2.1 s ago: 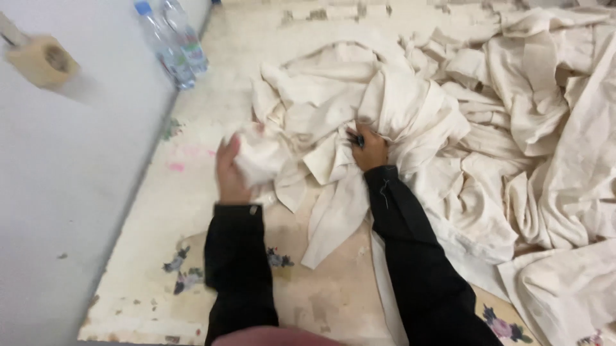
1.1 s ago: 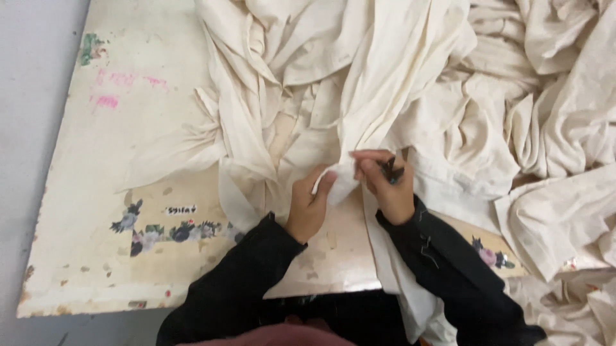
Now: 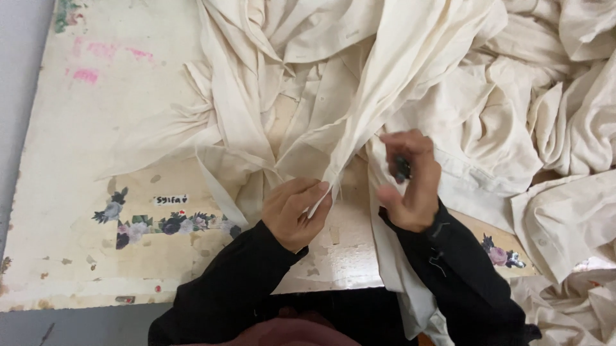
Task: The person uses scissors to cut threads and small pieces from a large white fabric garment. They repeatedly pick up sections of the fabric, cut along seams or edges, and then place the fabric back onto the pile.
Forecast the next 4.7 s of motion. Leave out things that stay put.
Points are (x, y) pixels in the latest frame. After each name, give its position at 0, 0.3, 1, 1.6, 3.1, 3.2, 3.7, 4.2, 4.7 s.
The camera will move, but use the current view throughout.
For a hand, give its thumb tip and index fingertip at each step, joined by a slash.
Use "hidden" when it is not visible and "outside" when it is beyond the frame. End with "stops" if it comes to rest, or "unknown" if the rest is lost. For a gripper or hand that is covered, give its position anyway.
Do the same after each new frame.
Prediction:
black and teal thread snips: (401, 168) (365, 184) (367, 182) (370, 196) (510, 107) (513, 107) (464, 168) (438, 166) (455, 112)
white long-sleeved garment: (332, 91) (333, 92) (329, 91) (332, 90) (348, 68) (343, 58) (347, 50) (340, 48) (340, 47)
left hand: (330, 187)/(328, 180) (335, 186)/(335, 181) (335, 189)/(337, 186) (345, 194)/(350, 193) (377, 146)/(354, 74) (361, 136)/(341, 73) (378, 149)/(358, 158) (376, 141)/(371, 121) (366, 136)/(360, 131)
right hand: (386, 193)/(385, 155) (349, 189)/(362, 164) (350, 189)/(356, 169) (346, 187)/(352, 172) (445, 90)/(449, 36) (432, 104)/(434, 57) (409, 140)/(421, 108) (408, 103)/(410, 105) (419, 116)/(462, 85)

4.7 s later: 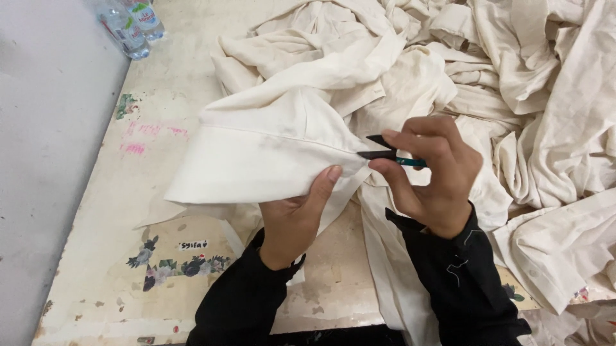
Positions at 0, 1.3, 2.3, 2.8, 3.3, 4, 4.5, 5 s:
black and teal thread snips: (392, 154) (389, 163) (415, 165) (401, 192) (403, 160) (372, 167) (411, 154) (436, 146)
left hand: (340, 174)/(335, 170) (334, 175)/(317, 147) (341, 193)/(332, 160) (344, 199)/(354, 177) (336, 186)/(328, 152) (336, 181)/(320, 144) (341, 190)/(331, 215) (340, 156)/(350, 160)
right hand: (370, 158)/(392, 137) (368, 160)/(388, 156) (370, 151)/(371, 149) (360, 162)/(361, 164) (380, 187)/(401, 135) (360, 171)/(368, 162) (387, 143)/(380, 151) (398, 120)/(402, 109)

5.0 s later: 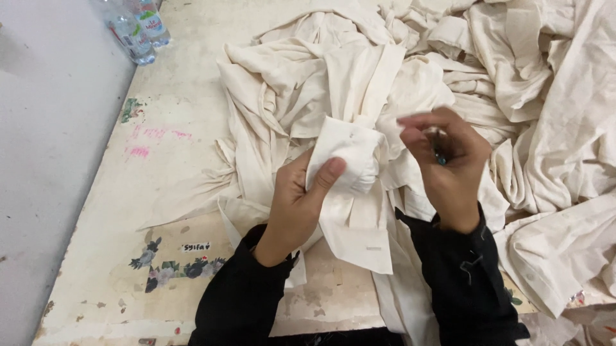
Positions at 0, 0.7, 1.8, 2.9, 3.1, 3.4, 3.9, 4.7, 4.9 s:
black and teal thread snips: (438, 149) (403, 148) (404, 152) (454, 147) (411, 139) (422, 179) (416, 179) (417, 181) (403, 174)
left hand: (346, 157)/(355, 162) (260, 132)/(265, 106) (289, 144)/(267, 102) (350, 199)/(354, 201) (361, 228)/(377, 223) (351, 174)/(366, 180) (368, 185)/(361, 157) (362, 187)/(361, 180) (355, 184)/(354, 176)
right hand: (401, 123)/(405, 113) (373, 160)/(378, 164) (375, 168)/(361, 144) (411, 155)/(413, 153) (377, 138)/(381, 134) (378, 165)/(379, 147) (378, 169)/(376, 176) (373, 177)/(376, 171) (391, 188)/(404, 141)

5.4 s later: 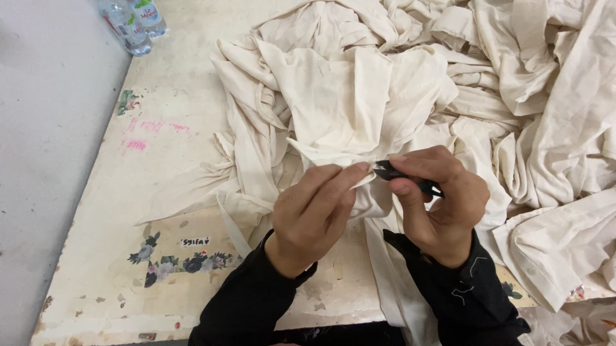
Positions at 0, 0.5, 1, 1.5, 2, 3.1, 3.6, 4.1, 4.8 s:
black and teal thread snips: (402, 175) (416, 170) (400, 174) (395, 181) (367, 168) (497, 110) (424, 167) (403, 175) (403, 168)
left hand: (350, 176)/(362, 167) (353, 182)/(352, 165) (353, 177)/(357, 165) (351, 178)/(361, 167) (334, 172)/(352, 177) (318, 152)/(319, 126) (333, 155)/(332, 167) (354, 174)/(347, 157) (366, 183)/(363, 163)
right hand: (395, 177)/(401, 163) (406, 167)/(416, 159) (396, 176)/(403, 163) (397, 184)/(405, 170) (356, 185)/(353, 186) (483, 121)/(438, 109) (369, 142)/(389, 144) (361, 153)/(366, 152) (358, 178)/(356, 167)

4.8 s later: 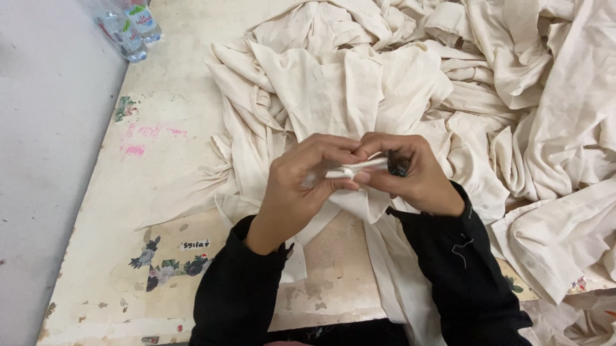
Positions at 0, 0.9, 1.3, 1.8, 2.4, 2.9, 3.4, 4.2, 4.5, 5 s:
black and teal thread snips: (398, 163) (391, 150) (398, 150) (404, 155) (414, 179) (402, 150) (435, 145) (394, 202) (410, 178) (411, 154)
white long-sleeved garment: (330, 117) (335, 117) (339, 118) (347, 122) (345, 118) (346, 117) (339, 121) (324, 126) (327, 126) (332, 123)
left hand: (361, 179)/(358, 160) (358, 162)/(342, 157) (356, 157)/(354, 158) (375, 180)/(368, 164) (358, 163)/(353, 167) (367, 173)/(367, 156) (321, 148)/(320, 124) (326, 163)/(241, 131) (346, 172)/(273, 134) (325, 158)/(260, 108)
right hand: (354, 175)/(352, 164) (354, 155)/(357, 147) (358, 161)/(360, 152) (362, 175)/(366, 168) (370, 166)/(367, 166) (381, 137)/(383, 130) (390, 154)/(409, 177) (347, 188)/(350, 172) (392, 150)/(389, 162) (388, 163)/(376, 109)

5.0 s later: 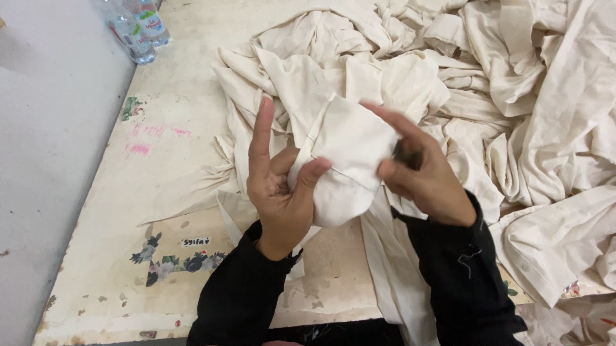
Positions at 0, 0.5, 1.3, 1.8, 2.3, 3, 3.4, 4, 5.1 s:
black and teal thread snips: (404, 154) (396, 182) (406, 158) (369, 179) (386, 180) (426, 131) (420, 192) (436, 145) (388, 229)
white long-sleeved garment: (330, 123) (334, 122) (333, 124) (337, 123) (333, 122) (334, 122) (334, 127) (317, 147) (323, 169)
left hand: (323, 156)/(264, 107) (335, 156)/(275, 121) (322, 156)/(257, 123) (328, 158)/(260, 114) (326, 160)/(259, 115) (325, 161)/(252, 119) (323, 162)/(324, 191) (292, 159)/(309, 158) (277, 285)/(250, 261)
right hand: (382, 161)/(373, 112) (351, 170)/(355, 163) (382, 174)/(402, 124) (363, 187)/(367, 170) (373, 186)/(374, 167) (428, 144)/(414, 113) (392, 185)/(383, 204) (397, 133)/(398, 146) (381, 227)/(361, 221)

